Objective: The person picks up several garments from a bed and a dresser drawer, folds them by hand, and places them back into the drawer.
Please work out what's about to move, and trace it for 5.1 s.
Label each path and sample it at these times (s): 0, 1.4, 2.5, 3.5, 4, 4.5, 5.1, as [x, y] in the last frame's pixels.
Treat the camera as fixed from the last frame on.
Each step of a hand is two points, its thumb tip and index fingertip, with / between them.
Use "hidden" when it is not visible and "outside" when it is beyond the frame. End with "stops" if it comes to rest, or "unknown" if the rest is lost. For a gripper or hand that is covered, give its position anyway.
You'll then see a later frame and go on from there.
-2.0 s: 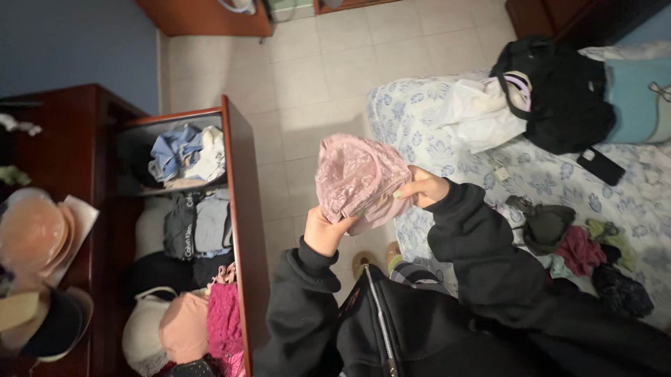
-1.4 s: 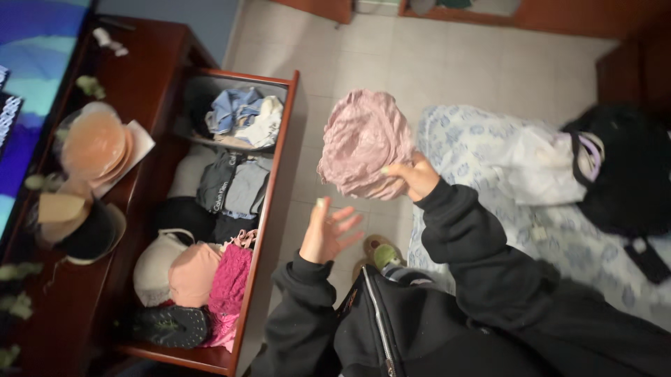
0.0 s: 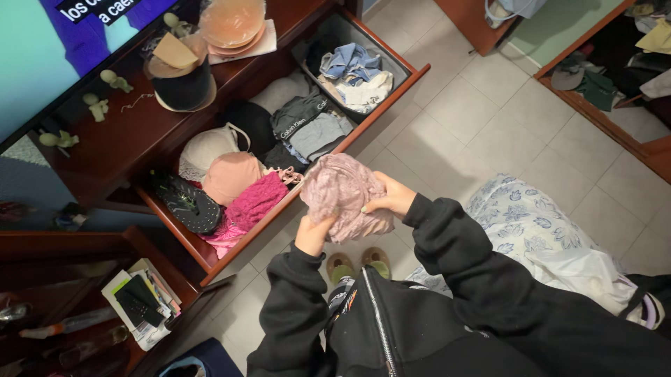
pale pink lace bra: [344, 195] [296, 221] [298, 219] [284, 214] stops
left hand: [335, 216]/[338, 206] [271, 212]/[276, 222] [304, 244]/[285, 229] [298, 197]/[284, 187] [328, 149]/[324, 141] [305, 132]/[305, 123] [328, 142]/[342, 136]
right hand: [365, 208]/[357, 179] [322, 219]/[326, 210] [320, 225]/[286, 193] [300, 197]/[281, 174] [337, 136]/[322, 120] [321, 123]/[315, 105] [346, 145]/[348, 130]

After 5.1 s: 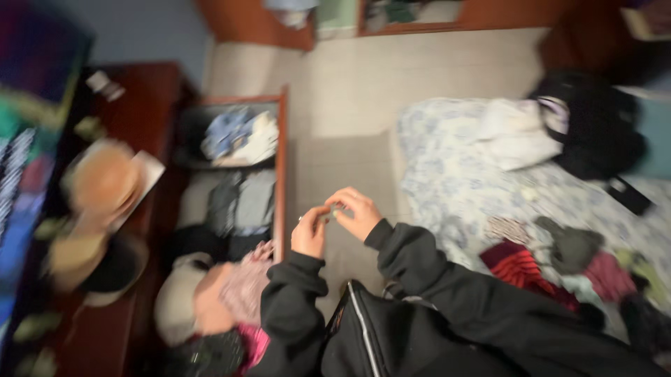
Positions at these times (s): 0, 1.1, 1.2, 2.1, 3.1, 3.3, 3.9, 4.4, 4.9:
rose pink bralette: [609, 278] [609, 278] [609, 278] [609, 278] [609, 278] [609, 278] [613, 269] [597, 254] [576, 260]
olive gray bra: [571, 247] [571, 247] [571, 247] [571, 247] [544, 239] [528, 226] [542, 210] stops
left hand: [320, 221]/[325, 208] [507, 224]/[504, 192] [517, 226]/[518, 200] [557, 256]/[569, 244] [535, 238]/[527, 239] [533, 223]/[531, 217] [540, 226]/[541, 228] [608, 226]/[613, 232] [573, 244]/[575, 250]
right hand: [338, 211]/[329, 201] [525, 230]/[530, 218] [528, 229]/[535, 219] [588, 268]/[585, 262] [554, 250]/[565, 256] [575, 250]/[576, 245] [627, 271]/[636, 270] [614, 265]/[615, 260] [566, 266]/[569, 257]

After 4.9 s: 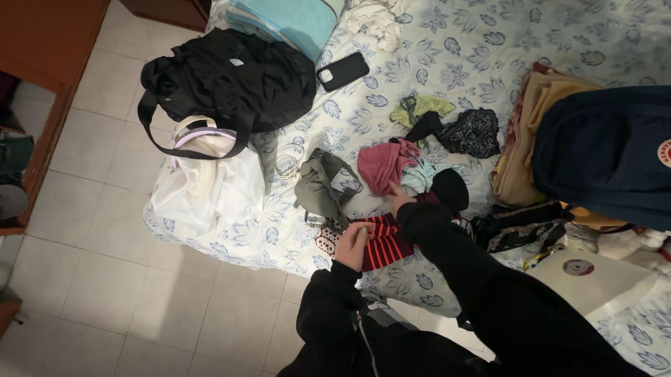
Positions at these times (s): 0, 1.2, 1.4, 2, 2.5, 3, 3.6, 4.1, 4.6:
rose pink bralette: [385, 165] [357, 352] [347, 346] outside outside outside outside outside outside
left hand: [364, 230]/[371, 226] [334, 354]/[341, 331] [301, 369]/[298, 346] outside outside outside outside outside outside
right hand: [387, 199]/[379, 186] outside outside outside outside outside [395, 376]/[400, 347] outside outside

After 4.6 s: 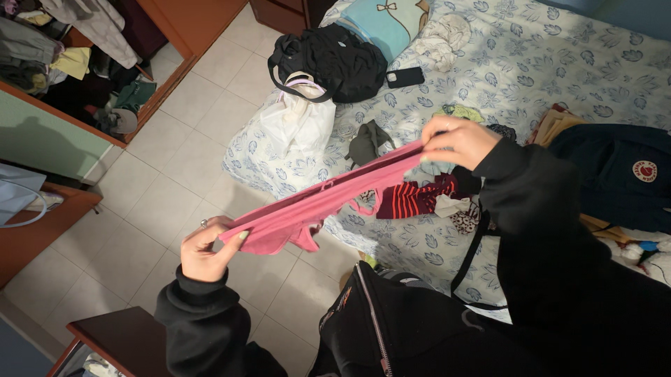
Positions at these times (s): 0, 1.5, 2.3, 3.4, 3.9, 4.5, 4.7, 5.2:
rose pink bralette: [323, 202] [301, 163] [322, 214] [340, 219] [294, 220] [287, 218] [280, 220] [264, 229]
left hand: [244, 235]/[236, 241] [306, 186]/[298, 162] [284, 199]/[302, 174] [333, 208]/[333, 193] [264, 213]/[275, 204] [260, 213]/[273, 204] [246, 216]/[260, 209] [229, 228]/[241, 217]
right hand: [426, 161]/[426, 153] [312, 188]/[315, 177] [355, 190]/[358, 180] [349, 194]/[334, 165] [370, 203]/[354, 194] [334, 196]/[325, 172] [336, 195]/[330, 183] [362, 167]/[353, 164]

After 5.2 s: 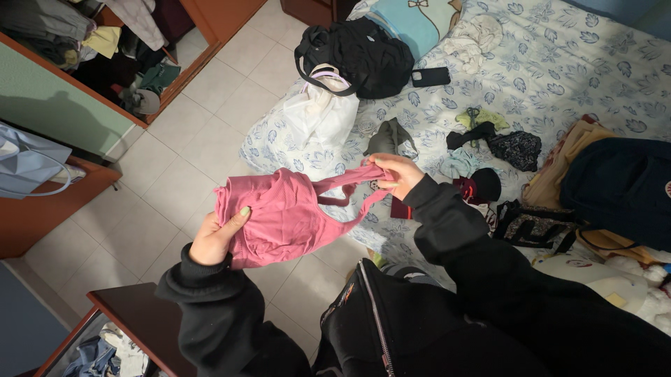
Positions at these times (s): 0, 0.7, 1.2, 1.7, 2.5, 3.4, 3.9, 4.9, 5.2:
rose pink bralette: [278, 218] [300, 228] [300, 227] [295, 209] [325, 177] [326, 186] [319, 194] [347, 228] [354, 243]
left hand: [244, 214]/[256, 204] [289, 222]/[300, 209] [267, 205]/[282, 200] [256, 198]/[271, 195] [338, 193]/[326, 162] [313, 201]/[316, 196] [299, 212]/[298, 200] [326, 249]/[317, 235] [330, 270]/[321, 252]
right hand: [380, 162]/[371, 159] [358, 221]/[330, 171] [371, 259]/[359, 256] [360, 224]/[347, 226] [331, 177]/[326, 176] [343, 193]/[332, 181] [336, 189]/[324, 182] [353, 201]/[343, 211] [359, 224]/[343, 229]

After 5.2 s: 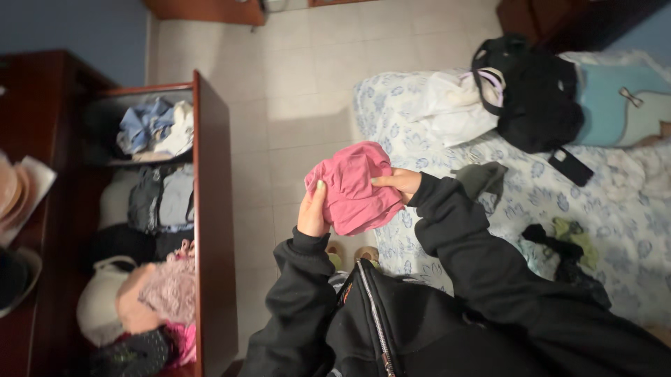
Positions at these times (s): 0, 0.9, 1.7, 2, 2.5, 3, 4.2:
rose pink bralette: [355, 188] [220, 234] [168, 263] [197, 273] [220, 275] [195, 286] [204, 279]
left hand: [321, 185]/[328, 170] [213, 256]/[219, 253] [161, 292]/[177, 279] [197, 299]/[207, 289] [215, 300]/[229, 299] [229, 287]/[180, 288] [252, 289]/[198, 285]
right hand: [373, 180]/[358, 175] [240, 221]/[230, 214] [180, 243]/[178, 248] [203, 250]/[200, 257] [219, 258]/[212, 262] [226, 269]/[173, 287] [236, 257]/[183, 273]

